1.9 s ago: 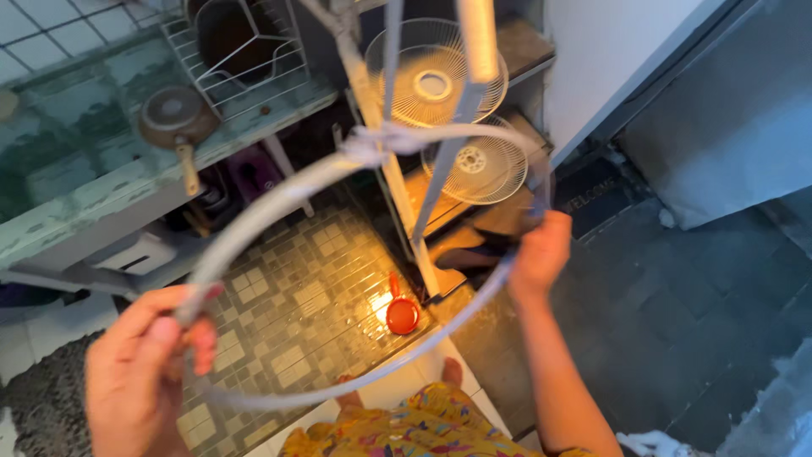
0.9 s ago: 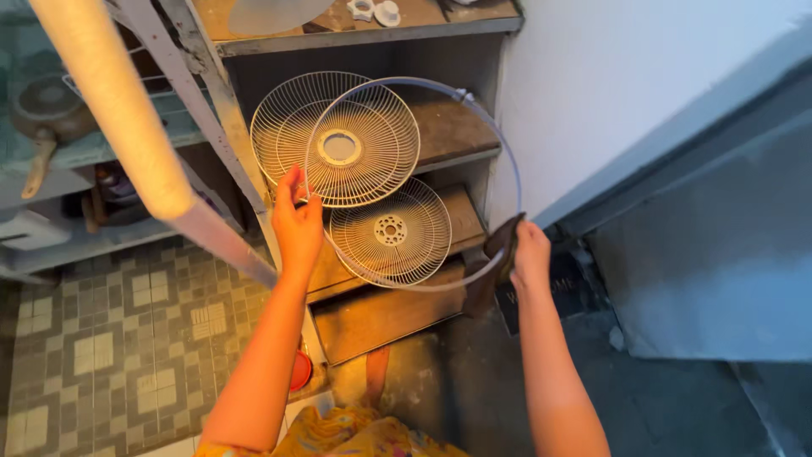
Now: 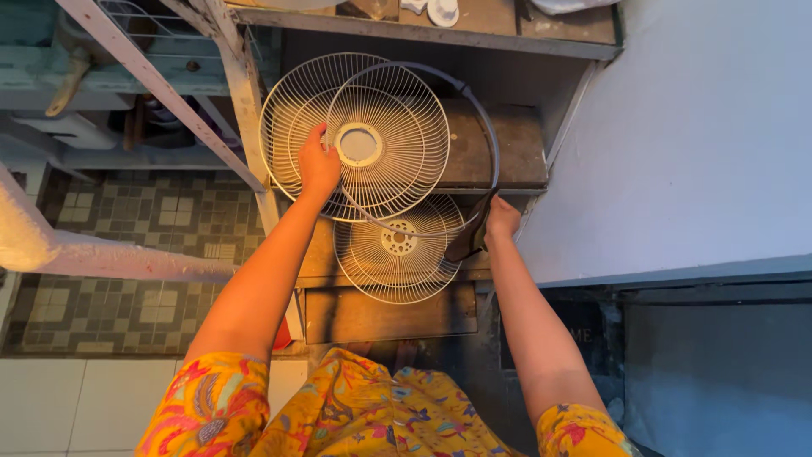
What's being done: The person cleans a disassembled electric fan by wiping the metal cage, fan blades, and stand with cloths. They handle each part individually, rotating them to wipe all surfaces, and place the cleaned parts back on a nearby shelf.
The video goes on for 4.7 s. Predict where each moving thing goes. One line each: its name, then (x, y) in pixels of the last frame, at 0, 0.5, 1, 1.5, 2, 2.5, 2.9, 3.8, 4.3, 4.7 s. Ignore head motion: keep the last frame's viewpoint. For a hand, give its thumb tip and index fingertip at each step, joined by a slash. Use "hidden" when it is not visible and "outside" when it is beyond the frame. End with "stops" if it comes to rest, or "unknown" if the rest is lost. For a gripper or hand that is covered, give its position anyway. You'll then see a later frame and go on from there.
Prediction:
thin blue-grey plastic fan rim ring: (414, 150) (415, 153) (426, 141) (427, 139) (430, 132) stops
white wire fan grille with perforated hub: (398, 237) (398, 237) (398, 237) (398, 237) (398, 237) (398, 255) (389, 307) (86, 364) (3, 278) outside
olive green and dark brown cloth: (469, 236) (455, 247) (457, 251) (456, 262) (433, 290) (407, 282) (391, 338) outside outside outside
left hand: (331, 148)/(322, 124) (337, 153)/(315, 128) (355, 165)/(331, 135) (348, 158)/(335, 139) (361, 288)/(340, 286) (362, 301)/(351, 285) (333, 364)/(325, 345) outside outside outside
right hand: (494, 193)/(492, 193) (493, 200)/(491, 202) (487, 212)/(488, 206) (482, 227)/(485, 223) (453, 266)/(448, 266) (437, 276)/(439, 267) (425, 300)/(420, 296) outside outside outside

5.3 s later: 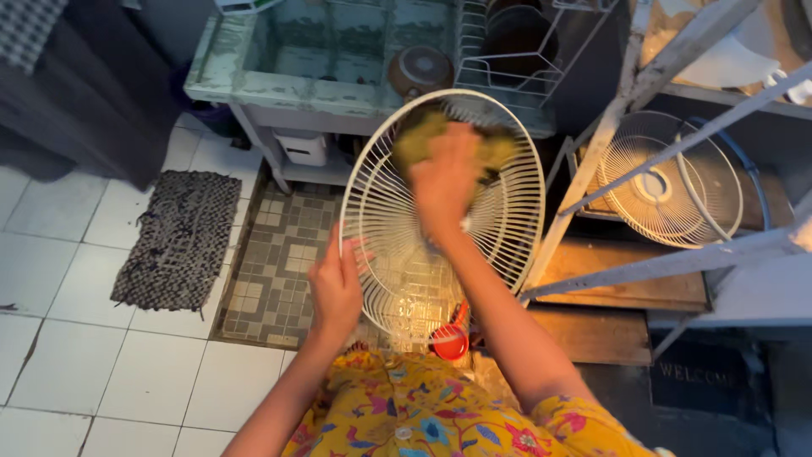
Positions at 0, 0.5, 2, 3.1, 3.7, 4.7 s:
white wire fan grille with perforated hub: (444, 218) (480, 209) (469, 203) (479, 183) (467, 191) (403, 245)
olive green and dark brown cloth: (450, 147) (461, 135) (405, 215) (476, 191) (490, 173) (429, 167)
left hand: (348, 243)/(342, 216) (366, 235)/(364, 210) (349, 227)/(345, 195) (344, 232)/(340, 194) (338, 232)/(335, 198) (305, 257)/(323, 242)
right hand: (418, 171)/(434, 145) (412, 182)/(449, 127) (392, 264)/(388, 223) (440, 225)/(436, 192) (458, 184)/(475, 134) (407, 168)/(431, 127)

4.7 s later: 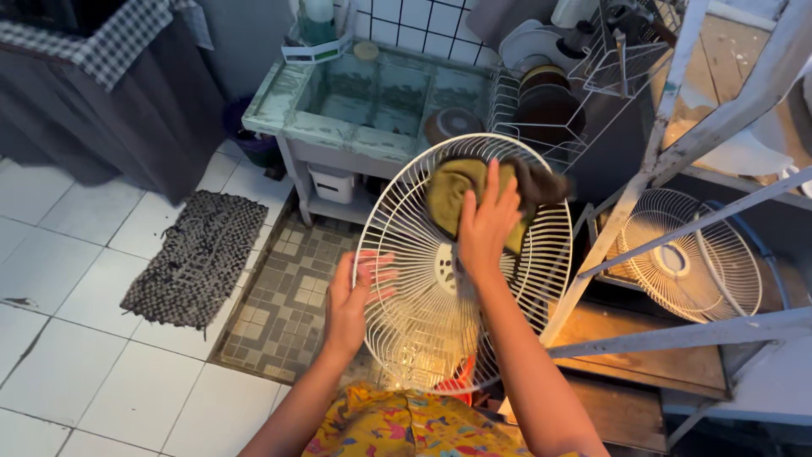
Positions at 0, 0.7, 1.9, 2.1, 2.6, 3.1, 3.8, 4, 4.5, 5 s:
white wire fan grille with perforated hub: (459, 264) (408, 251) (397, 211) (409, 218) (443, 221) (435, 222) (439, 217) (439, 218) (439, 220) (431, 222)
olive green and dark brown cloth: (482, 199) (393, 249) (348, 273) (419, 243) (401, 239) (372, 246) (452, 196) (354, 244) (379, 218) (455, 191)
left hand: (362, 264)/(375, 254) (319, 257)/(337, 234) (272, 241)/(304, 210) (283, 248)/(317, 218) (310, 249)/(347, 221) (320, 243)/(350, 217) (313, 240)/(348, 205) (316, 234)/(350, 206) (313, 235)/(350, 208) (310, 239)/(342, 206)
right hand: (462, 198)/(489, 165) (385, 261)/(395, 218) (380, 313)/(363, 299) (409, 249)/(413, 227) (384, 267)/(393, 228) (358, 266)/(359, 242) (424, 233)/(417, 200) (375, 262)/(359, 239) (399, 236)/(387, 211) (436, 211)/(438, 188)

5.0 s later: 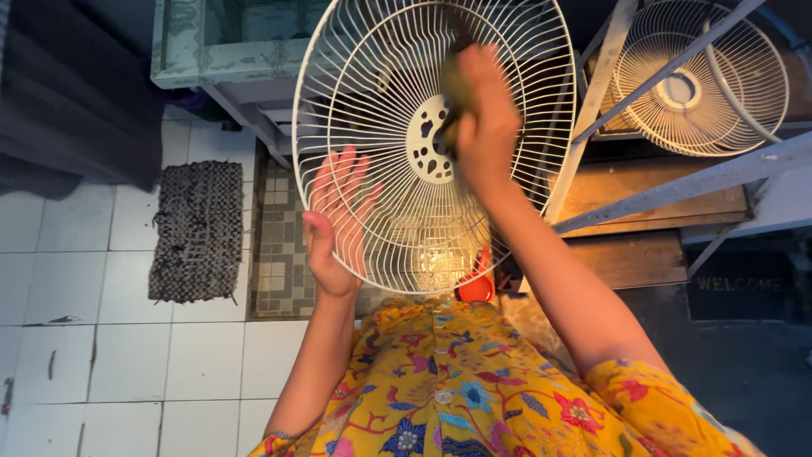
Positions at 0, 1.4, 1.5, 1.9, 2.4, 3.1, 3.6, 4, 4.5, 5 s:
white wire fan grille with perforated hub: (441, 140) (438, 135) (438, 135) (464, 136) (472, 136) (482, 136) (442, 110) (453, 87) (494, 127) (471, 119)
olive green and dark brown cloth: (459, 89) (453, 101) (407, 158) (473, 117) (461, 140) (472, 116) (449, 237) (397, 189) (389, 221) (403, 169)
left hand: (311, 208)/(334, 155) (296, 195)/(333, 150) (299, 193)/(335, 149) (317, 194)/(352, 146) (322, 193)/(360, 148) (337, 205)/(366, 150) (260, 94)/(331, 89) (371, 142)/(347, 98) (310, 165)/(365, 127) (299, 170)/(350, 132)
right hand: (443, 122)/(437, 92) (443, 139)/(429, 115) (406, 177)/(390, 160) (459, 159)/(442, 127) (470, 153)/(458, 125) (462, 150)/(455, 112) (474, 290)/(447, 254) (402, 248)/(397, 196) (437, 228)/(383, 226) (441, 176)/(421, 158)

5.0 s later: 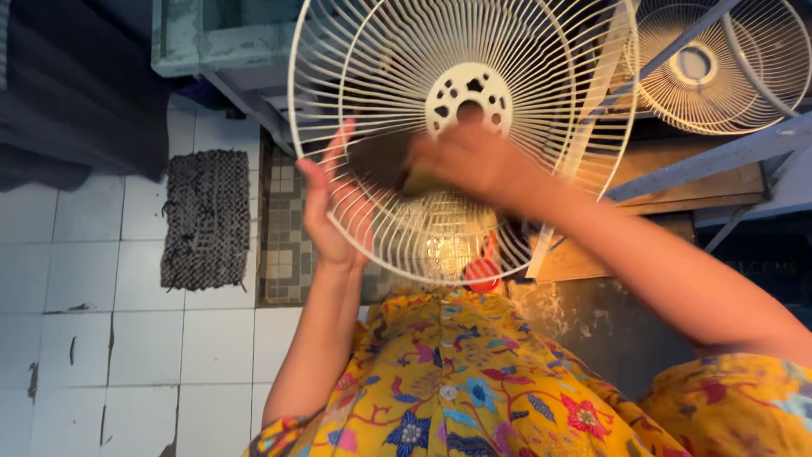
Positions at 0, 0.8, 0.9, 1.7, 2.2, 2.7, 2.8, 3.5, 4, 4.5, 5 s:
white wire fan grille with perforated hub: (468, 108) (456, 113) (454, 118) (451, 115) (419, 89) (379, 94) (369, 97) (421, 147) (454, 139) (398, 120) (375, 112)
olive green and dark brown cloth: (400, 163) (374, 186) (480, 86) (383, 198) (429, 232) (472, 191) (462, 204) (414, 244) (382, 170) (454, 209) (397, 210)
left hand: (292, 167)/(345, 126) (284, 168)/(334, 124) (284, 171)/(335, 126) (289, 168)/(337, 125) (248, 184)/(292, 128) (206, 180)/(252, 124) (196, 168)/(251, 122) (304, 172)/(319, 143) (317, 182)/(345, 152) (246, 191)/(277, 144) (256, 199)/(259, 154)
right hand: (439, 168)/(418, 151) (429, 195)/(405, 167) (488, 119)/(478, 73) (439, 195)/(412, 185) (472, 258)/(424, 234) (489, 232)/(451, 199) (488, 243)/(450, 207) (434, 242)/(400, 230) (430, 192)/(402, 187) (493, 226)/(452, 211) (444, 211)/(430, 181)

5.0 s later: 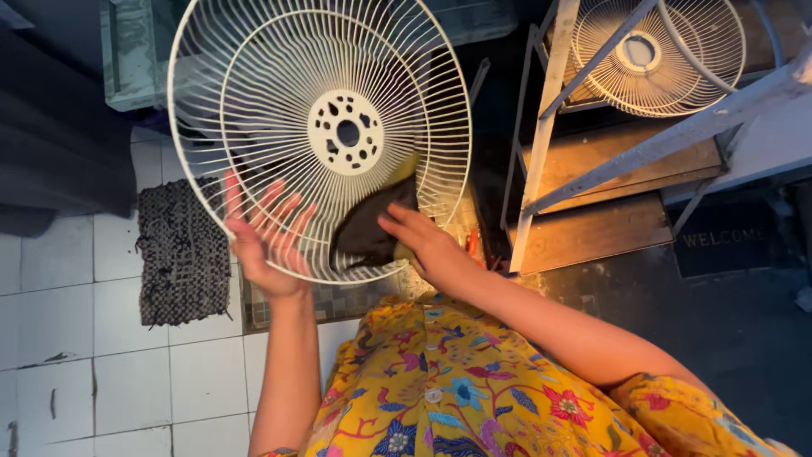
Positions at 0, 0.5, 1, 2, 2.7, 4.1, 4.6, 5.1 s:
white wire fan grille with perforated hub: (346, 132) (428, 155) (355, 152) (414, 195) (436, 110) (422, 162) (420, 152) (399, 162)
olive green and dark brown cloth: (376, 226) (370, 104) (414, 223) (573, 132) (454, 136) (421, 146) (471, 109) (463, 80)
left hand: (231, 224)/(233, 179) (281, 222)/(299, 171) (237, 202)/(256, 172) (248, 182)/(280, 185) (317, 202)/(360, 224) (373, 191)/(382, 216) (367, 199)/(378, 221) (351, 200)/(364, 218)
right hand: (422, 224)/(407, 195) (351, 126)/(327, 101) (423, 243)/(398, 218) (612, 129)/(570, 106) (439, 120)/(441, 109) (418, 186)/(399, 171) (474, 103)/(462, 80) (439, 123)/(415, 98)

